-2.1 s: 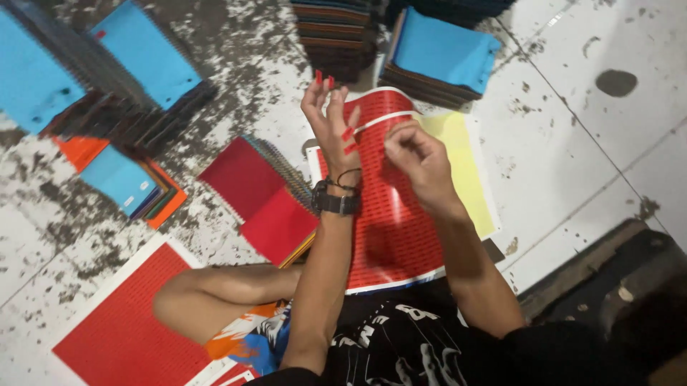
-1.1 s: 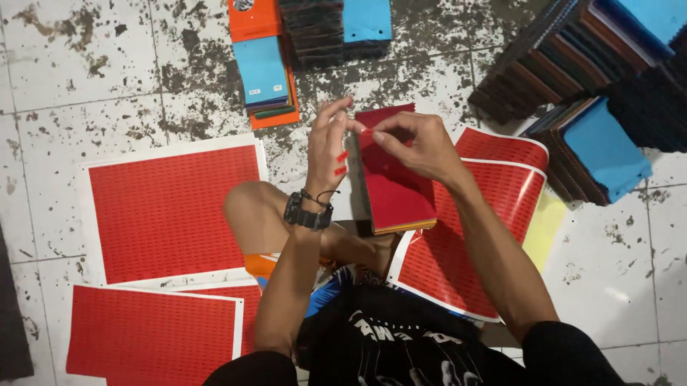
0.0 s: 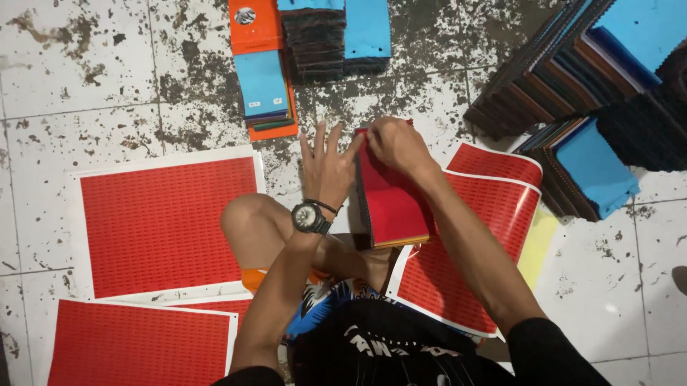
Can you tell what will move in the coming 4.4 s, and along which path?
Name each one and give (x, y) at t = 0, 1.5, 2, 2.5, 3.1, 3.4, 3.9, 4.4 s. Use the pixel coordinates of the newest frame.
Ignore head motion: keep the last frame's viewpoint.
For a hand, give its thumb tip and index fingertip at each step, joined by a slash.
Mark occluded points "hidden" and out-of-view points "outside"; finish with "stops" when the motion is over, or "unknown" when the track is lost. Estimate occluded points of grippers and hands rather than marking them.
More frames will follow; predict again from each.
left hand: (345, 158)/(359, 138) (351, 151)/(351, 117) (332, 150)/(348, 136) (349, 144)/(360, 139) (330, 153)/(338, 121) (339, 141)/(338, 115) (337, 141)/(333, 112) (345, 144)/(341, 113)
right hand: (371, 141)/(371, 139) (374, 149)/(370, 145) (373, 139)/(370, 137) (374, 145)/(377, 147) (377, 134)/(386, 139) (380, 149)/(373, 137) (380, 149)/(373, 142) (367, 149)/(365, 145)

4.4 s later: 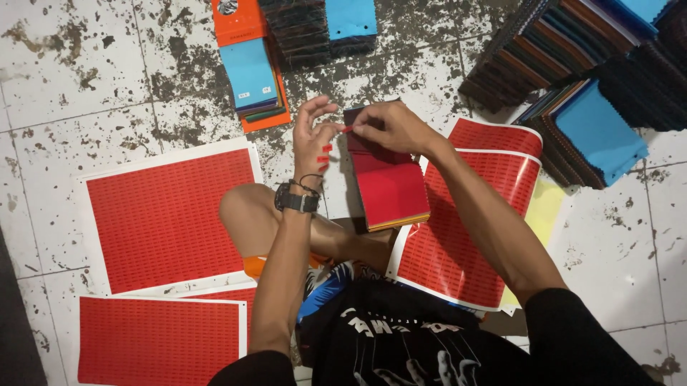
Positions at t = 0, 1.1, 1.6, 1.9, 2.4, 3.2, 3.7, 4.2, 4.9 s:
small red sticker: hidden hidden (336, 127) (347, 126) (355, 118) hidden hidden hidden hidden
left hand: (332, 129)/(325, 97) (341, 134)/(354, 121) (311, 120)/(309, 99) (323, 115)/(323, 95) (331, 126)/(336, 111) (339, 136)/(351, 122) (327, 119)/(331, 104) (356, 89)/(358, 84) (329, 122)/(338, 116)
right hand: (355, 132)/(353, 128) (369, 116)/(370, 103) (368, 111)/(377, 118) (359, 132)/(356, 122) (361, 122)/(357, 120) (368, 122)/(368, 119) (366, 109)/(376, 115) (365, 131)/(360, 130) (360, 121)/(358, 122)

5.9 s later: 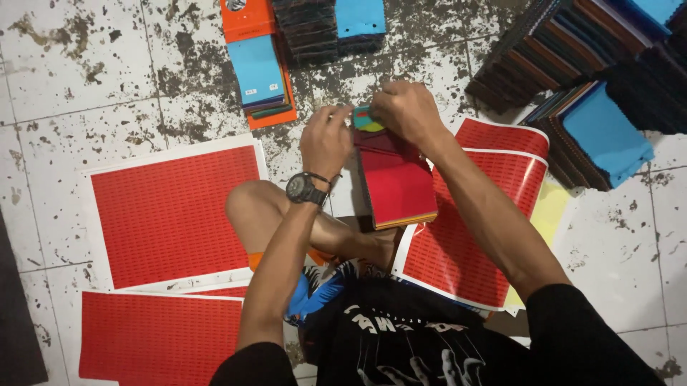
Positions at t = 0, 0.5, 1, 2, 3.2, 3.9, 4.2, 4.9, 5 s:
small red sticker: hidden (339, 140) (367, 127) hidden hidden hidden hidden hidden hidden
left hand: (341, 125)/(351, 110) (344, 94)/(344, 86) (350, 79)/(353, 75) (347, 129)/(360, 118) (352, 80)/(357, 72) (334, 125)/(343, 121) (343, 130)/(356, 121) (339, 136)/(349, 111) (343, 142)/(348, 114)
right hand: (376, 113)/(376, 108) (383, 146)/(381, 141) (370, 129)/(367, 127) (369, 118)/(370, 120) (370, 136)/(363, 131) (369, 116)/(369, 118) (369, 116)/(369, 118) (383, 105)/(391, 112) (381, 105)/(388, 112)

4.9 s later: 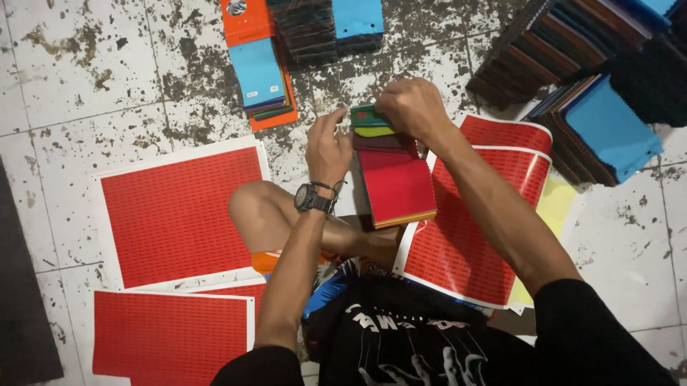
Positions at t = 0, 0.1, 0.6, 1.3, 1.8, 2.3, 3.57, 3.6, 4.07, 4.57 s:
left hand: (337, 135)/(346, 110) (342, 142)/(346, 113) (347, 144)/(353, 126) (340, 125)/(341, 112) (359, 122)/(369, 123) (363, 138)/(369, 117) (377, 176)/(342, 145) (376, 178)/(341, 146) (495, 248)/(511, 226) (503, 256)/(512, 216)
right hand: (381, 104)/(389, 110) (379, 104)/(386, 111) (384, 119)/(385, 111) (383, 127)/(377, 106) (399, 144)/(391, 143) (395, 223)/(398, 203) (443, 169)/(448, 148) (448, 170)/(456, 149) (544, 143)/(545, 127) (557, 149)/(559, 162)

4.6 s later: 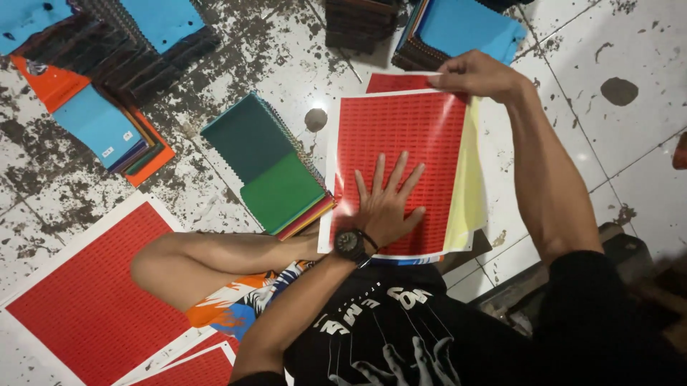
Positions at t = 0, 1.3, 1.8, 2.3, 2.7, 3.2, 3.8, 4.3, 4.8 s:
long red sticker sheet with yellow backing: (403, 169) (474, 152) (452, 147) (429, 141) (410, 136) (428, 136) (410, 143) stops
left hand: (427, 206)/(419, 164) (423, 198)/(426, 155) (410, 172)/(406, 142) (353, 174)/(346, 142) (437, 212)/(443, 179) (461, 201)/(417, 143) (453, 190)/(444, 143) (404, 203)/(417, 156) (448, 175)/(461, 161)

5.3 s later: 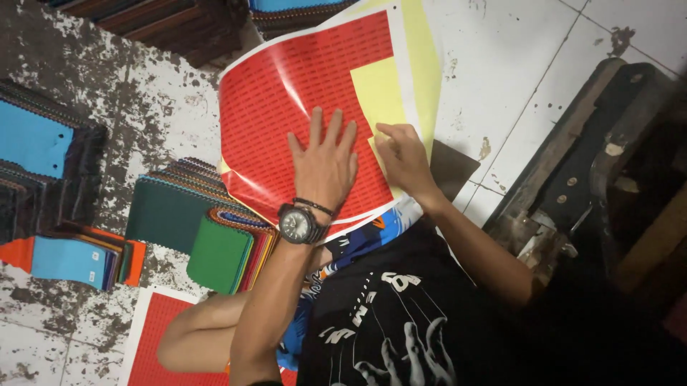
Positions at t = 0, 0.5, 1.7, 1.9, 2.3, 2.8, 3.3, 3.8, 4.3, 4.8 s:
left hand: (353, 156)/(354, 125) (353, 159)/(358, 124) (355, 156)/(366, 127) (373, 140)/(368, 128) (363, 132)/(361, 115) (360, 137)/(361, 102) (365, 128)/(342, 92) (354, 119)/(335, 64) (357, 117)/(323, 69) (340, 113)/(319, 63)
right hand: (377, 141)/(377, 127) (366, 144)/(373, 134) (372, 138)/(374, 135) (381, 126)/(374, 120) (363, 142)/(370, 135) (359, 134)/(366, 128) (373, 142)/(373, 121) (360, 134)/(365, 132) (375, 127)/(373, 116) (353, 120)/(358, 121)

